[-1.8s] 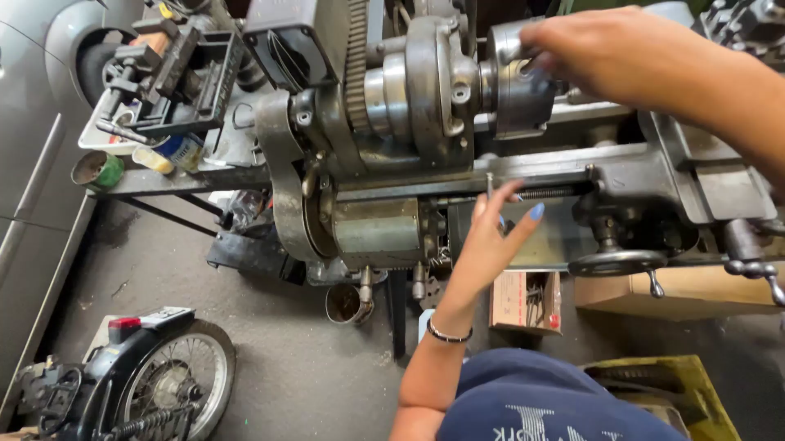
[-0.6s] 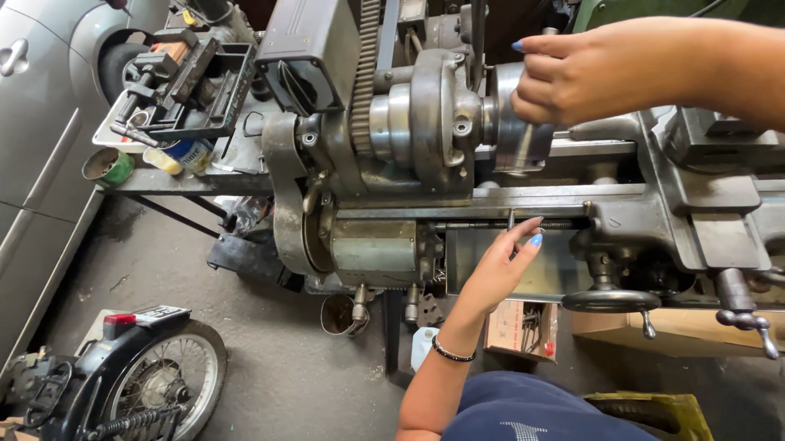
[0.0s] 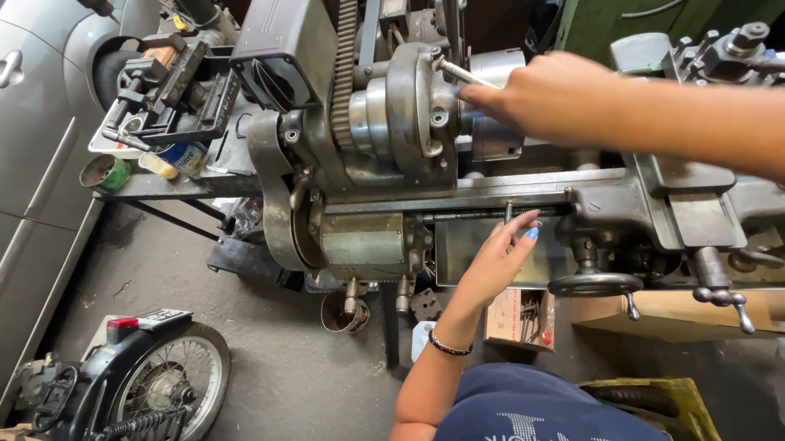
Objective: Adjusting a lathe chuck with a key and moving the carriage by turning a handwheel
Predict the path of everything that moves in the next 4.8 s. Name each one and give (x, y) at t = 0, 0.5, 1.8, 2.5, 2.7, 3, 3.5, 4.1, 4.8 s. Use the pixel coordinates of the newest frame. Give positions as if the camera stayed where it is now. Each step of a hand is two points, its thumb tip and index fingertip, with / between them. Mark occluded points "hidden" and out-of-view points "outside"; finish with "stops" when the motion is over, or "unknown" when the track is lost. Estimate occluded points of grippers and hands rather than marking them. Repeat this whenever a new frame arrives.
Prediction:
metal engine valve: (508, 216) (518, 216) (601, 144) (612, 114) (605, 109) (593, 101) (557, 95) (544, 101) (541, 101)
left hand: (531, 236)/(536, 212) (539, 238)/(548, 214) (596, 152)/(604, 123) (591, 106)/(607, 86) (590, 104)/(605, 87) (585, 104)/(603, 99) (554, 139)/(549, 127) (545, 105)/(544, 94) (539, 106)/(539, 93)
right hand: (521, 105)/(466, 88) (521, 97)/(531, 93) (611, 179)/(605, 124) (614, 127)/(625, 108) (616, 122)/(617, 94) (613, 117)/(610, 81) (571, 107)/(562, 76) (571, 82)/(568, 47) (517, 104)/(525, 53)

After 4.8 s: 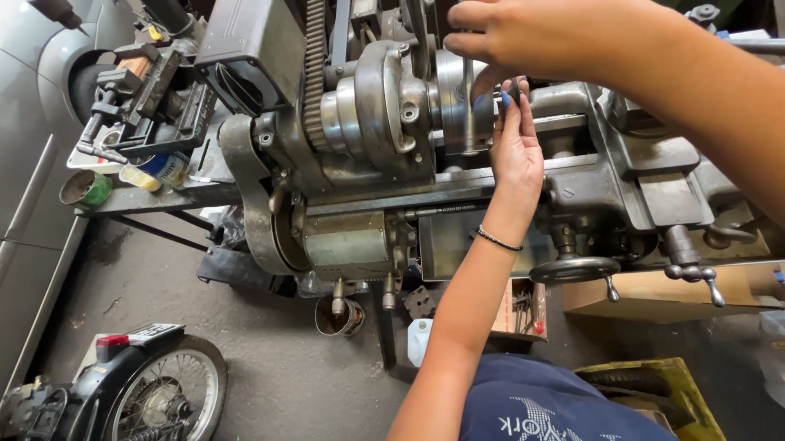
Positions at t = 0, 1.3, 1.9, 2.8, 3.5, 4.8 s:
left hand: (508, 99)/(508, 86) (513, 99)/(506, 98) (515, 106)/(503, 102) (513, 104)/(500, 96) (511, 105)/(502, 99) (519, 106)/(507, 99)
right hand: (482, 98)/(486, 47) (510, 70)/(433, 80) (454, 91)/(495, 92) (475, 66)/(472, 68) (497, 54)/(412, 61) (449, 108)/(482, 73)

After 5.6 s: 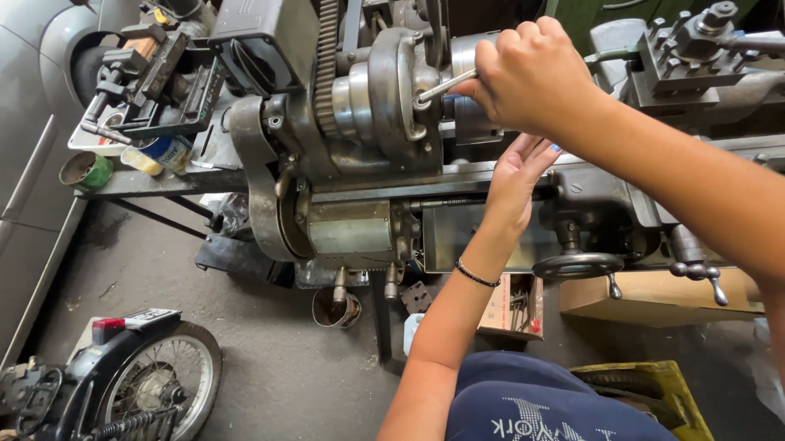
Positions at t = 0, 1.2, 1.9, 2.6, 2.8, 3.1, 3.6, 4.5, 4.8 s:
steel T-handle chuck key: (471, 76) (501, 59) (503, 62) (502, 63) (502, 65) (497, 64) (503, 37) (475, 244) (471, 250)
left hand: (560, 147)/(555, 119) (483, 53)/(475, 67) (473, 46)/(473, 76) (471, 47)/(468, 75) (471, 47)/(466, 75) (466, 45)/(462, 75) (508, 50)/(479, 54) (463, 244)/(464, 253) (457, 247)/(459, 254)
right hand: (451, 84)/(507, 71) (495, 65)/(531, 63) (489, 53)/(527, 65) stops

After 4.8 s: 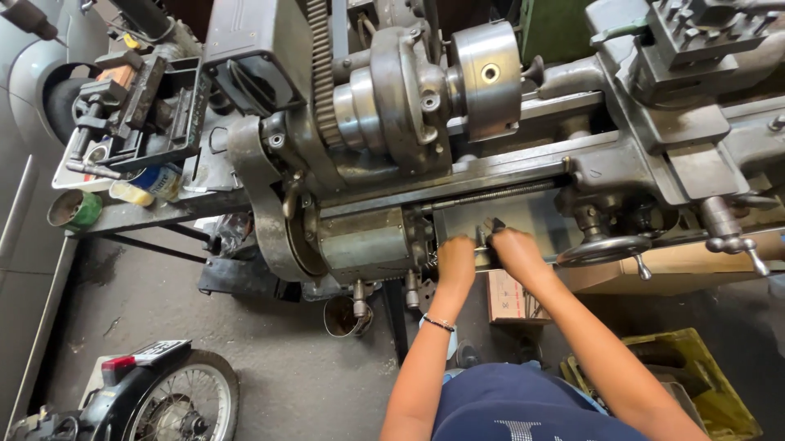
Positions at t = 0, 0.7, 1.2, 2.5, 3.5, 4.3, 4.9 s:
left hand: (466, 246)/(469, 253) (558, 235)/(570, 220) (649, 241)/(615, 244) (590, 217)/(588, 248) (546, 226)/(560, 253) (632, 237)/(614, 242) (621, 248)/(595, 248)
right hand: (502, 241)/(498, 246) (574, 311)/(555, 306) (612, 266)/(606, 254) (621, 249)/(621, 225) (635, 242)/(610, 251) (605, 261)/(618, 227) (600, 257)/(604, 248)

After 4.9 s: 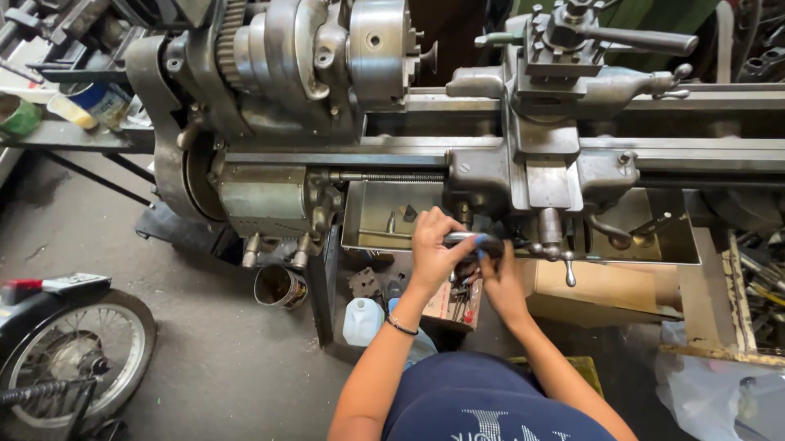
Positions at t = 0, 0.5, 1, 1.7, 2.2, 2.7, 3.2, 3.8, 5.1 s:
round carriage handwheel: (466, 240) (456, 238) (460, 239) (455, 236) (457, 234) (450, 235) (449, 233) (445, 236) (442, 237)
lathe carriage with tool post: (545, 149) (536, 150) (536, 149) (530, 149) (529, 146) (526, 145) (524, 146) (520, 145) (515, 147)
left hand: (480, 238)/(462, 236) (432, 223)/(444, 237) (422, 212)/(441, 242) (433, 217)/(450, 223) (444, 208)/(434, 212) (408, 215)/(423, 224) (456, 221)/(452, 227) (398, 216)/(412, 241) (402, 216)/(426, 234)
right hand: (481, 253)/(488, 245) (486, 257)/(470, 235) (480, 249)/(484, 238) (484, 264)/(477, 232) (469, 245)/(479, 222) (465, 250)/(473, 240) (477, 252)/(463, 222) (464, 253)/(470, 244) (452, 254)/(463, 234)

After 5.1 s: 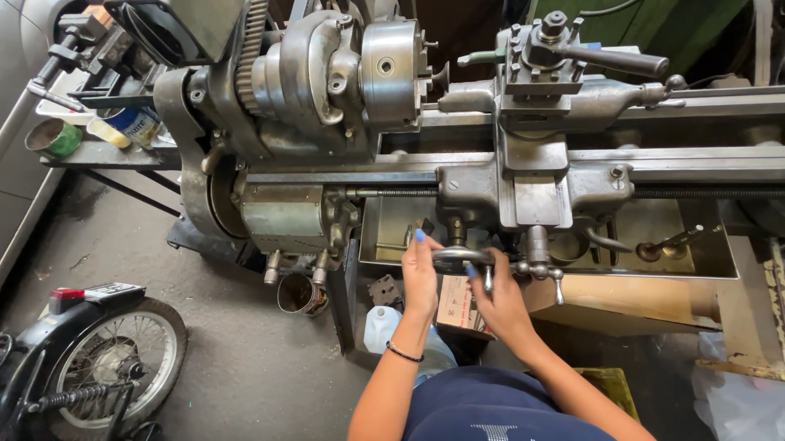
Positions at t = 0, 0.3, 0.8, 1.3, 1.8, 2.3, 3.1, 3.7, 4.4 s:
small ball-ended cross-slide crank: (540, 271) (540, 271) (540, 271) (540, 271) (540, 271) (540, 271) (542, 267) (549, 257) (529, 268)
left hand: (419, 236)/(443, 253) (412, 241)/(437, 256) (440, 227)/(450, 259) (413, 240)/(424, 262) (457, 246)/(462, 243) (461, 259)/(454, 251) (476, 259)/(470, 248) (478, 257)/(474, 243) (482, 258)/(472, 245)
right hand: (470, 273)/(482, 252) (492, 276)/(469, 246) (487, 274)/(477, 237) (474, 269)/(446, 244) (473, 268)/(475, 249) (481, 279)/(465, 244) (516, 273)/(535, 280) (532, 284)/(518, 272) (531, 294)/(511, 298)

